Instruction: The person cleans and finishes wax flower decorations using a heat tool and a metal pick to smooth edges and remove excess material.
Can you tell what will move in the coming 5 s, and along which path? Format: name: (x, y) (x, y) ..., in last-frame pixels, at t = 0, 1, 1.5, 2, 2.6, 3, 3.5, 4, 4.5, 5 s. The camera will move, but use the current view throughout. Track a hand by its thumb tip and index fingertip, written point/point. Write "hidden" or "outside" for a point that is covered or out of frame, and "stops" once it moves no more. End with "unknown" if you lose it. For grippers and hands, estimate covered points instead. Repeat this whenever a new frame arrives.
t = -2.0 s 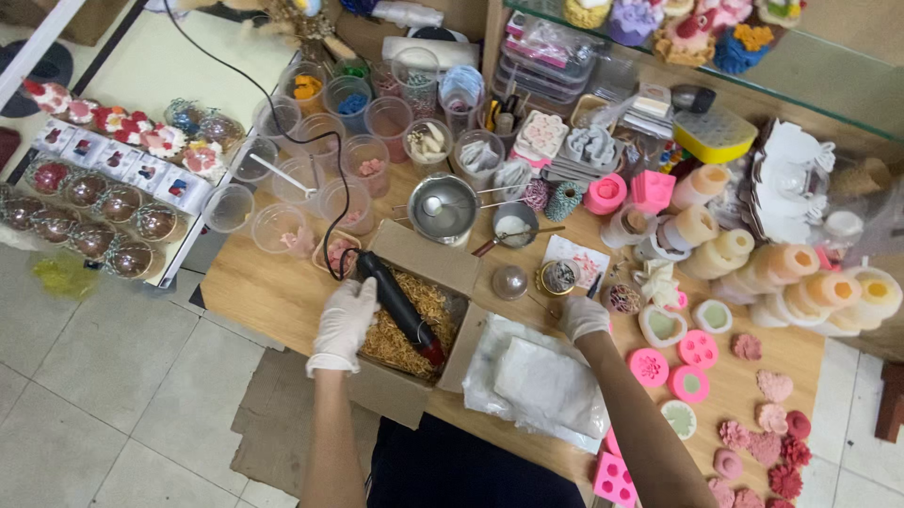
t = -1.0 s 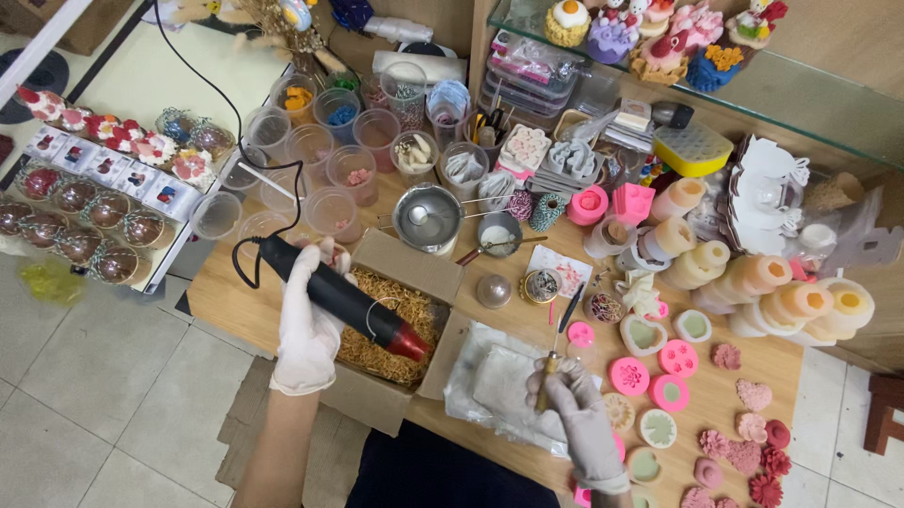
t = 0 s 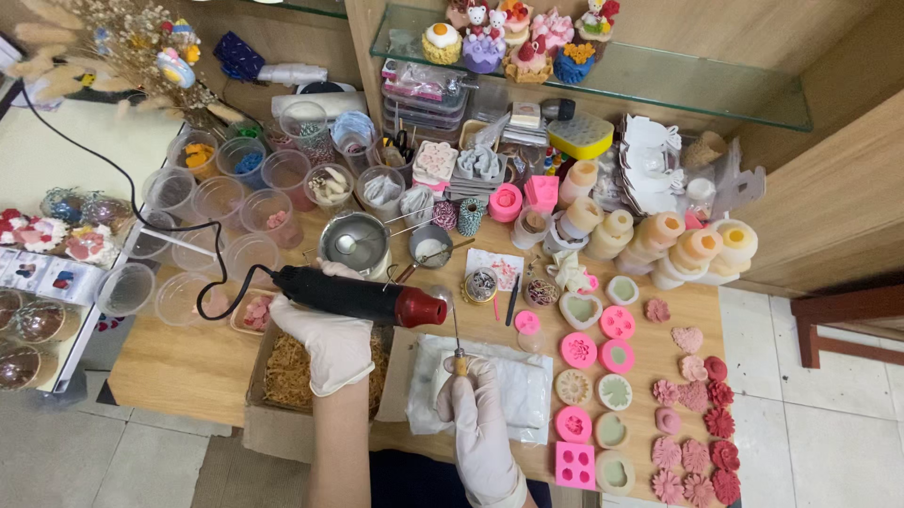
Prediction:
black heat gun with red nozzle: (360, 298) (337, 301) (342, 309) (345, 309) (339, 311) (347, 314) stops
metal pick with wooden handle: (460, 360) (435, 369) (437, 376) (443, 377) (464, 378) stops
left hand: (285, 277)/(305, 270) (239, 299)/(285, 276) (255, 301)/(293, 283) (260, 295)/(294, 281) (263, 292)/(296, 278) (270, 292)/(302, 278) (270, 295)/(304, 280) stops
right hand: (458, 384)/(447, 368) (431, 395)/(428, 378) (433, 400)/(432, 383) (439, 406)/(438, 381) (470, 404)/(475, 381) (473, 406)/(480, 382) (471, 407)/(480, 382) (473, 405)/(477, 389) (472, 404)/(471, 390) (471, 406)/(481, 392)

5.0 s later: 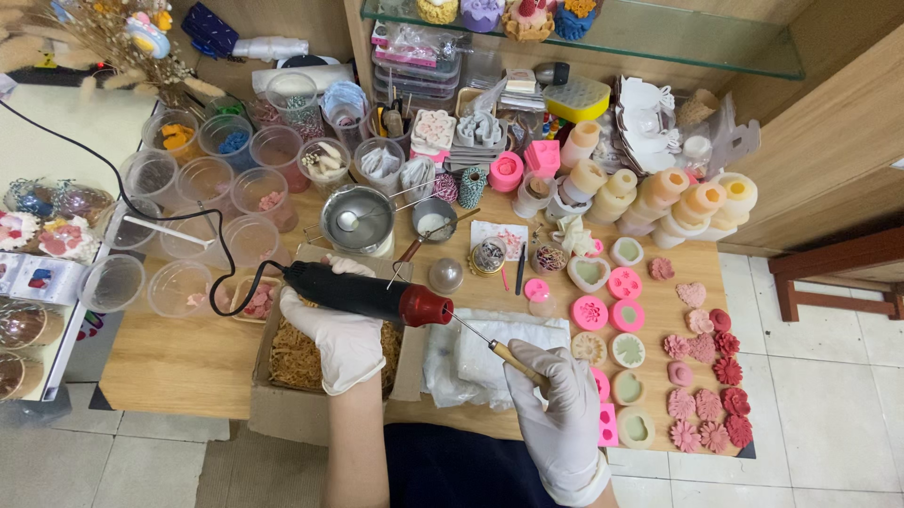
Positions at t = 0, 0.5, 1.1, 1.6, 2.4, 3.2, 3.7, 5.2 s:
right hand: (507, 370)/(519, 353) (509, 366)/(510, 351) (512, 363)/(507, 358) (512, 361)/(504, 364) (505, 365)/(509, 352) (502, 368)/(517, 354) (502, 368)/(516, 356) (512, 366)/(525, 352)

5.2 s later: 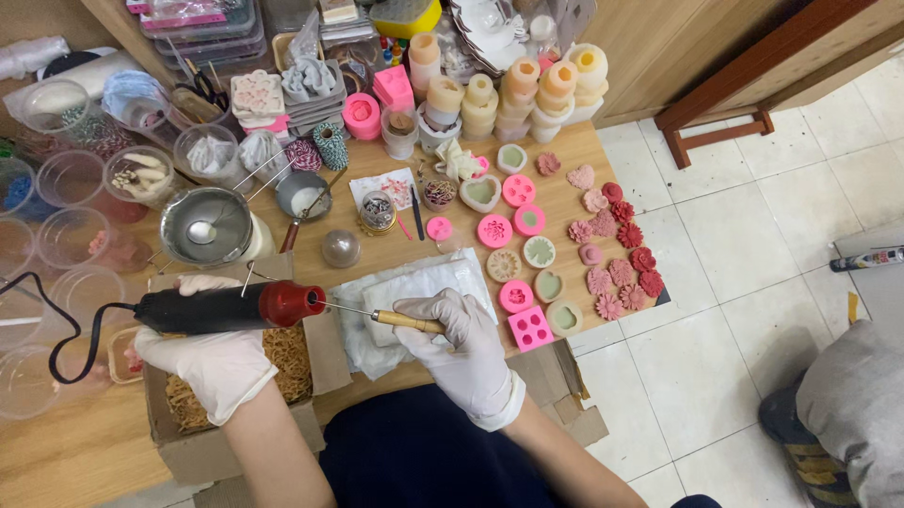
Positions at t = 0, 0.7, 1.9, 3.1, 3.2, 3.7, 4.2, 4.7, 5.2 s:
black heat gun with red nozzle: (230, 308) (232, 305) (240, 365) stops
metal pick with wooden handle: (384, 316) (396, 312) (611, 273) (634, 289) (612, 272) (461, 272) (529, 298) (462, 324) (461, 320)
pink wax daisy flower: (609, 306) (609, 306) (609, 306) (589, 272) (559, 257) (415, 264) (390, 273) (391, 282) (389, 284)
left hand: (138, 316)/(169, 290) (134, 311)/(167, 295) (196, 355)/(200, 356) (426, 331)/(428, 305) (444, 296)/(460, 279) (377, 267)/(413, 251) (348, 284)/(382, 261) (356, 295)/(378, 268) (356, 294)/(378, 269)
right hand: (399, 332)/(405, 313) (408, 328)/(412, 307) (578, 305)/(616, 273) (574, 289)/(616, 286) (545, 277)/(590, 261) (484, 287)/(477, 261) (588, 294)/(592, 278) (485, 342)/(503, 337) (484, 336)/(495, 335)

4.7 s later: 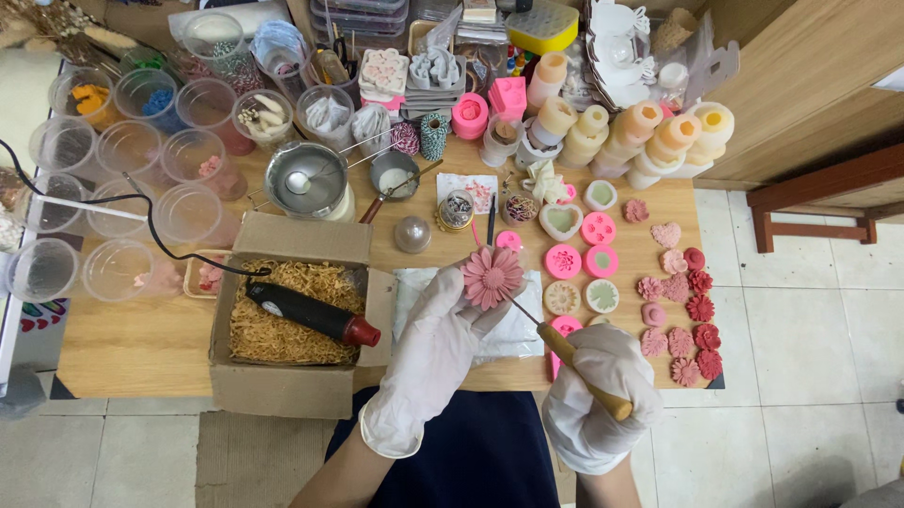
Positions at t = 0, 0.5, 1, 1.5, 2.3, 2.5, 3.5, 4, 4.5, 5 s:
metal pick with wooden handle: (552, 337) (550, 333) (550, 331) (545, 334) (547, 332) (543, 332) (497, 305) stops
pink wax daisy flower: (493, 277) (483, 277) (483, 277) (482, 280) (484, 280) (481, 277) (448, 250) stops
left hand: (452, 279)/(475, 259) (453, 278)/(476, 260) (455, 279)/(484, 258) (440, 274)/(474, 261) (450, 279)/(478, 262) (446, 275)/(473, 260) (425, 253)/(450, 244) (427, 254)/(453, 244) stops
right hand: (570, 361)/(593, 363) (568, 356)/(582, 358) (572, 354)/(578, 358) (565, 354)/(577, 357) (562, 354)/(589, 363) (552, 353)/(593, 361) (501, 321)/(517, 313) stops

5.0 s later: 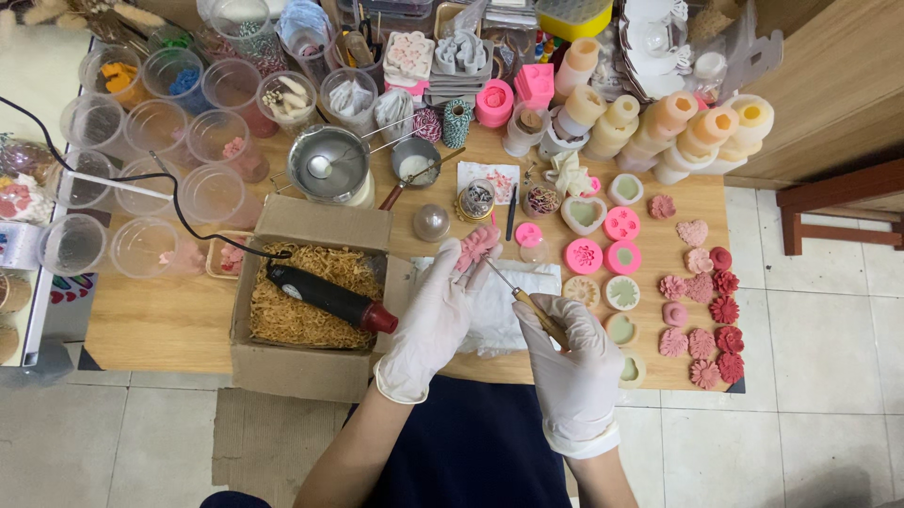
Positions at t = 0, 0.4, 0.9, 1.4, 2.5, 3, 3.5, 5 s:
metal pick with wooden handle: (523, 298) (524, 297) (527, 298) (527, 298) (528, 299) (541, 300) (550, 315) (540, 325)
pink wax daisy flower: (477, 246) (480, 246) (482, 249) (482, 250) (488, 251) (494, 259) (492, 291) (488, 300)
left hand: (450, 246)/(478, 234) (452, 247)/(480, 235) (455, 248)/(483, 240) (456, 251)/(483, 240) (460, 251)/(488, 243) (462, 253)/(490, 248) (475, 281)/(482, 291) (472, 297)/(468, 315)
right hand: (523, 311)/(543, 302) (522, 310)/(543, 301) (526, 310)/(547, 300) (526, 308)/(547, 299) (527, 304)/(544, 304) (537, 305)/(564, 293) (547, 326)/(559, 307) (528, 326)/(543, 318)

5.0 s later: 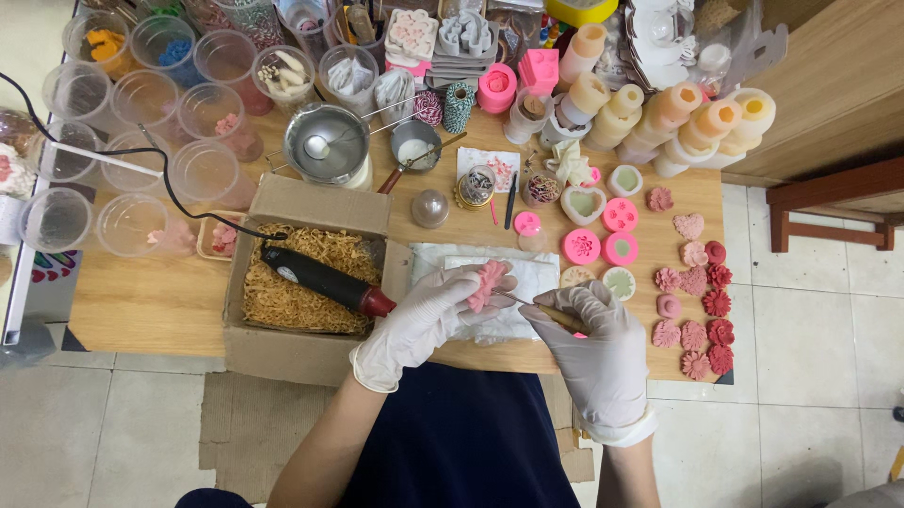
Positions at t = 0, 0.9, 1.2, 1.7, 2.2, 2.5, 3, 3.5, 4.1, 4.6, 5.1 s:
metal pick with wooden handle: (541, 310) (576, 319) (575, 319) (576, 318) (537, 295) (541, 294) (527, 273) (399, 168) (343, 145) (294, 134) (276, 151)
pink wax daisy flower: (487, 285) (532, 302) (529, 302) (534, 300) (514, 271) (491, 262) (476, 238) (337, 150) (270, 148) (204, 152) (220, 157)
left hand: (471, 281)/(467, 300) (547, 341)/(533, 265) (546, 340)/(534, 266) (542, 334)/(539, 272) (504, 289)/(524, 265) (474, 270)/(498, 251) (462, 249)/(483, 229) (338, 168)/(334, 138) (273, 164)/(273, 142) (233, 161)/(178, 139) (245, 168)/(191, 138)
right hand: (529, 311)/(543, 303) (576, 319)/(575, 308) (571, 320)/(571, 311) (550, 325)/(558, 313) (526, 303)/(540, 285) (533, 304)/(550, 290) (521, 285)/(535, 269) (397, 179)/(397, 160) (340, 157)/(335, 144) (294, 139)/(294, 128) (276, 160)/(273, 141)

